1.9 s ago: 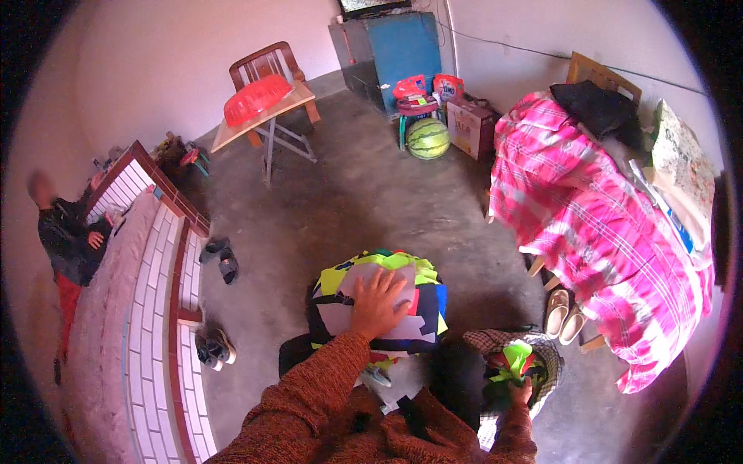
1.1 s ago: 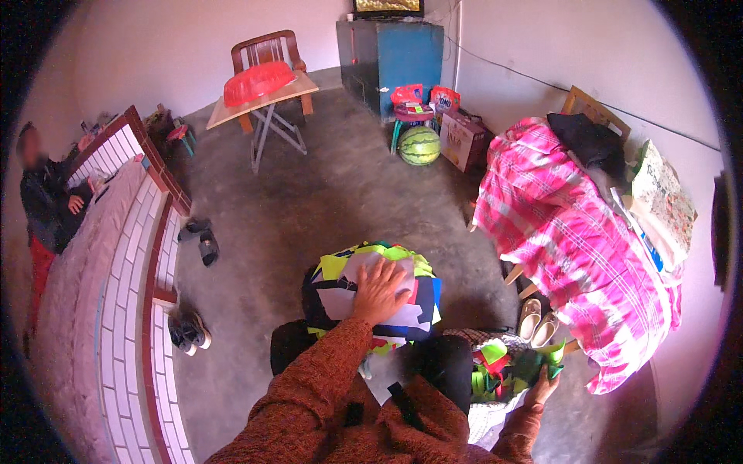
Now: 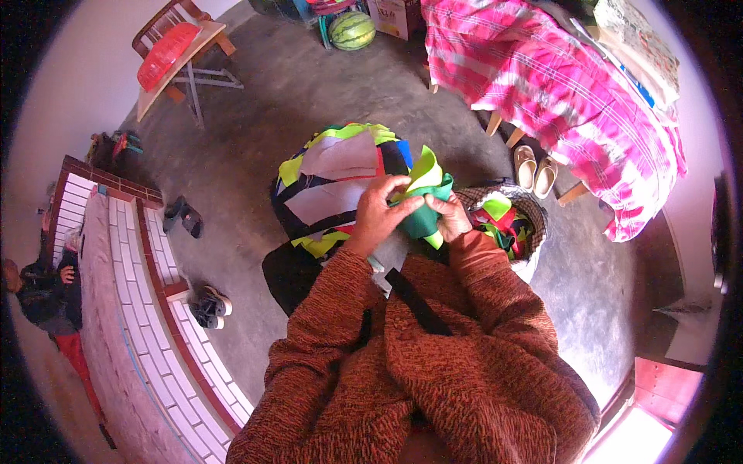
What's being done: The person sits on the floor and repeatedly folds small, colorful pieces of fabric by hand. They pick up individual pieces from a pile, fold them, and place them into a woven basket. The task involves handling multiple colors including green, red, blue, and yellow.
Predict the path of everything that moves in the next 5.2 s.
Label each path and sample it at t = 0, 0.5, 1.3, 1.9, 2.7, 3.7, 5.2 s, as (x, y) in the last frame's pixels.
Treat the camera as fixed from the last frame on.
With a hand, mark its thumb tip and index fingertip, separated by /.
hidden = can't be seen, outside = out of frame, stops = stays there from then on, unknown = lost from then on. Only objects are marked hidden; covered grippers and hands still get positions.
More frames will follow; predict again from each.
dark green fabric strip: (424, 213) (415, 221) (415, 209) (362, 181) (387, 181) (477, 154) (434, 206)
neon yellow fabric strip: (424, 172) (402, 184) (351, 188) (299, 185) (333, 191) (367, 159) (330, 192)
wide neon yellow fabric strip: hidden hidden hidden hidden hidden (451, 233) (445, 254)
left hand: (417, 201)/(409, 181) (402, 201)/(402, 192) (293, 191)/(277, 175) (227, 227)/(199, 215) (330, 208)/(316, 188) (328, 207)/(315, 187) (402, 172)/(399, 169)
right hand: (428, 198)/(424, 183) (420, 206)/(414, 185) (446, 188)/(440, 172) (381, 146)/(371, 136) (409, 166)/(412, 156) (500, 115)/(478, 109) (455, 184)/(451, 176)

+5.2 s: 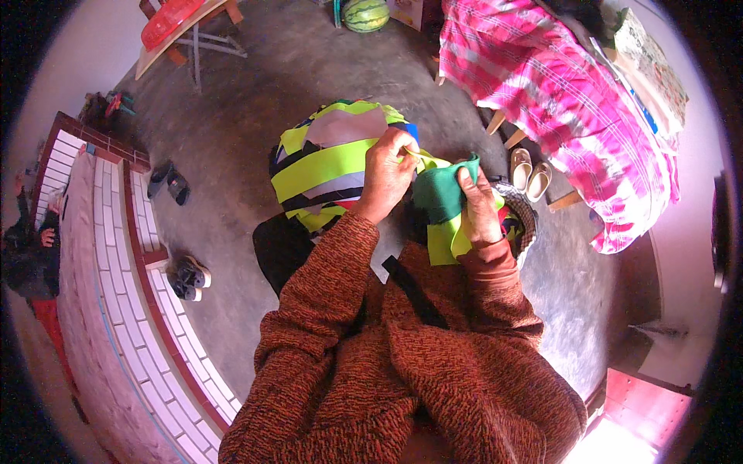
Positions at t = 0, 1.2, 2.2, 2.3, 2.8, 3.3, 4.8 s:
dark green fabric strip: (441, 190) (419, 212) (445, 174) (447, 173) (460, 175) (461, 173) (428, 174)
neon yellow fabric strip: (337, 164) (318, 169) stops
wide neon yellow fabric strip: (447, 240) (400, 172) (375, 192) (360, 194) (336, 174) (348, 171) (344, 171)
left hand: (412, 153)/(411, 149) (389, 154)/(397, 147) (339, 250)/(344, 230) (311, 243)/(320, 228) (273, 190)/(274, 187) (282, 188)/(278, 178) (284, 186)/(269, 173)
right hand: (464, 172)/(461, 164) (426, 179)/(412, 176) (464, 134)/(447, 120) (464, 134)/(447, 120) (472, 143)/(457, 131) (477, 153)/(465, 142) (449, 151)/(427, 150)

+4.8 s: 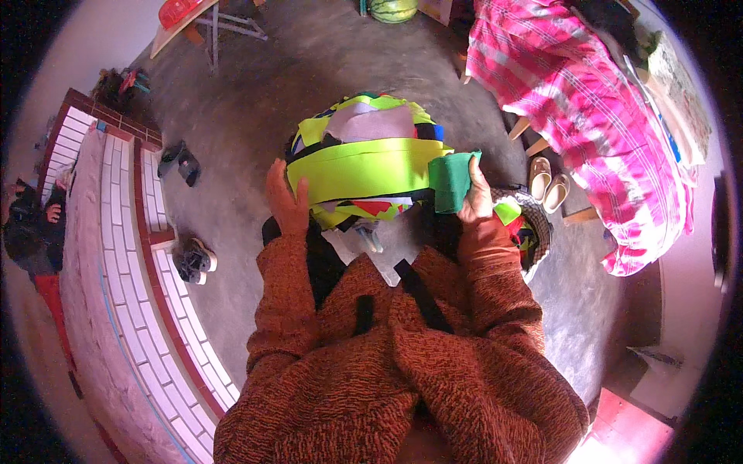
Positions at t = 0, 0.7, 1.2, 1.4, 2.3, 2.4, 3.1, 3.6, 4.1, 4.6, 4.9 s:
dark green fabric strip: (452, 180) (407, 202) (384, 205) (401, 197) (409, 196) (408, 190) (375, 127) (371, 134) stops
left hand: (301, 179)/(285, 163) (394, 209)/(387, 186) (394, 218)/(389, 186) (398, 222)/(394, 181) (352, 205)/(341, 166) (328, 200)/(312, 162) (270, 152)/(276, 129) (287, 151)/(286, 136) (386, 153)/(380, 122) (378, 154)/(373, 124) (379, 156)/(373, 124)
right hand: (477, 159)/(454, 155) (444, 176)/(442, 150) (380, 254)/(395, 170) (392, 228)/(420, 160) (468, 171)/(450, 158) (492, 167)/(477, 154) (458, 112)/(462, 102) (471, 133)/(468, 126) (550, 228)/(546, 224) (498, 261)/(516, 241) (477, 273)/(477, 270)

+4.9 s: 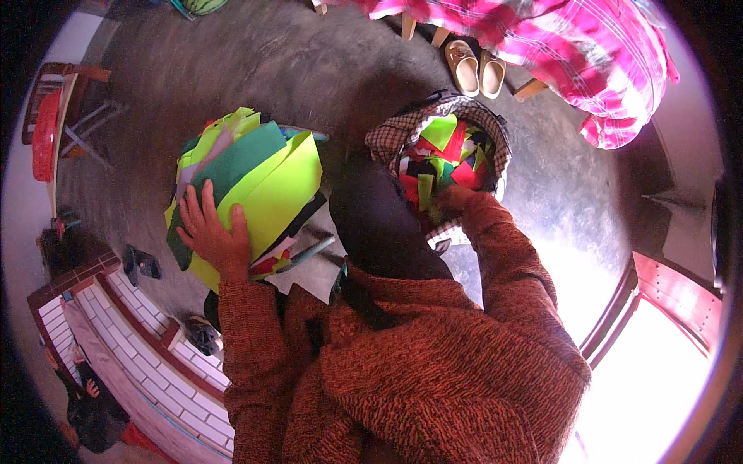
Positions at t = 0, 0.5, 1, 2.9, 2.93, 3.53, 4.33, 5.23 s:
red fabric piece: hidden hidden hidden (415, 179) (400, 189) (373, 260) (366, 280) (145, 222)
blue fabric piece with red layer: hidden hidden hidden (334, 117) (315, 126) (341, 231) (335, 243) (275, 315)
neon yellow fabric piece: hidden hidden hidden (231, 141) (208, 165) (298, 235) (288, 250) (217, 309)
bunch of neon yellow and red fabric scraps: hidden hidden hidden (278, 129) (257, 143) (323, 237) (313, 252) (234, 314)
left hand: (237, 204)/(207, 182) (238, 211)/(206, 189) (239, 211)/(206, 189) (286, 238)/(275, 197) (284, 244)/(283, 203) (337, 252)/(344, 222) (333, 270)/(330, 235) (252, 321)/(241, 293)
right hand: (441, 210)/(440, 204) (453, 161)/(446, 137) (443, 153)/(442, 147) (458, 116)/(387, 98) (438, 122)/(367, 112) (422, 192)/(426, 167) (369, 250)/(374, 225) (108, 204)/(118, 196)

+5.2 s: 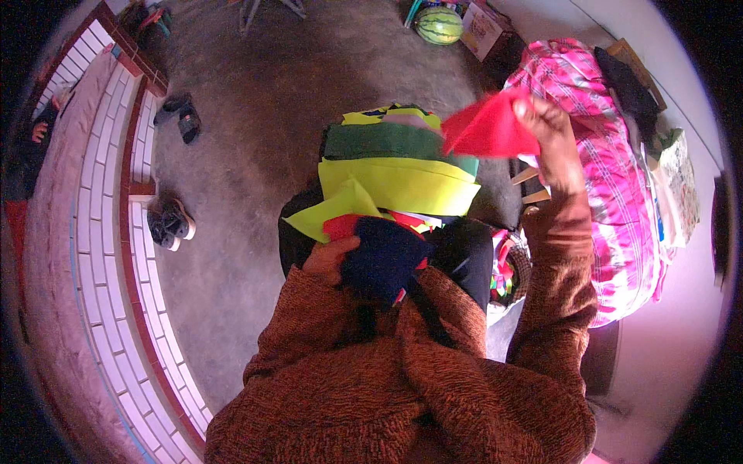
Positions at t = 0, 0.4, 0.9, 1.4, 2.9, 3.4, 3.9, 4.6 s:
red fabric piece: (490, 129) (439, 142) (432, 137) (443, 143) stops
blue fabric piece with red layer: (384, 258) (366, 251) (370, 249) (413, 217) (443, 252) (433, 265) (409, 162) (374, 123)
neon yellow fabric piece: (331, 209) (320, 208) (310, 212) (327, 176) (443, 194) (433, 204) (472, 212) (462, 215)
bunch of neon yellow and red fabric scraps: (342, 226) (327, 224) (332, 220) (361, 181) (459, 212) (459, 232) (451, 260) (448, 266)
left hand: (363, 244)/(365, 219) (341, 234)/(347, 216) (344, 229)/(350, 215) (383, 199)/(389, 166) (428, 231)/(427, 223) (422, 245)/(423, 241) (377, 139)/(379, 118) (347, 120)/(344, 111)
right hand: (517, 109)/(504, 108) (456, 135)/(457, 146) (428, 163)/(441, 131) (490, 216)/(445, 203) (475, 220)/(443, 208) (446, 231)/(442, 207) (474, 228)/(475, 204) (469, 232)/(465, 212)

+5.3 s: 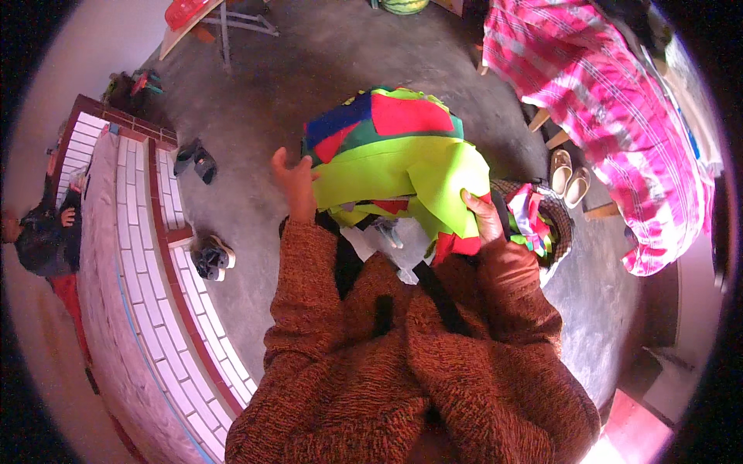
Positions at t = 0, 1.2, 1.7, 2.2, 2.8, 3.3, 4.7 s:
neon yellow fabric piece: (450, 180) (442, 176) (402, 154) (342, 183) (309, 114) (351, 161) (356, 161)
bunch of neon yellow and red fabric scraps: (453, 237) (451, 231) (455, 217) (459, 209) (458, 204) (461, 208) (454, 196)
left hand: (309, 157)/(287, 147) (428, 206)/(435, 191) (375, 163)/(386, 153) (320, 196)/(315, 185) (300, 119)/(278, 101) (345, 179)/(333, 166) (454, 225)/(444, 189)
right hand: (465, 193)/(457, 173) (460, 212)/(448, 181) (462, 212)/(446, 174) (469, 203)/(454, 170) (461, 199)/(446, 166) (467, 203)/(454, 171) (476, 183)/(449, 172)

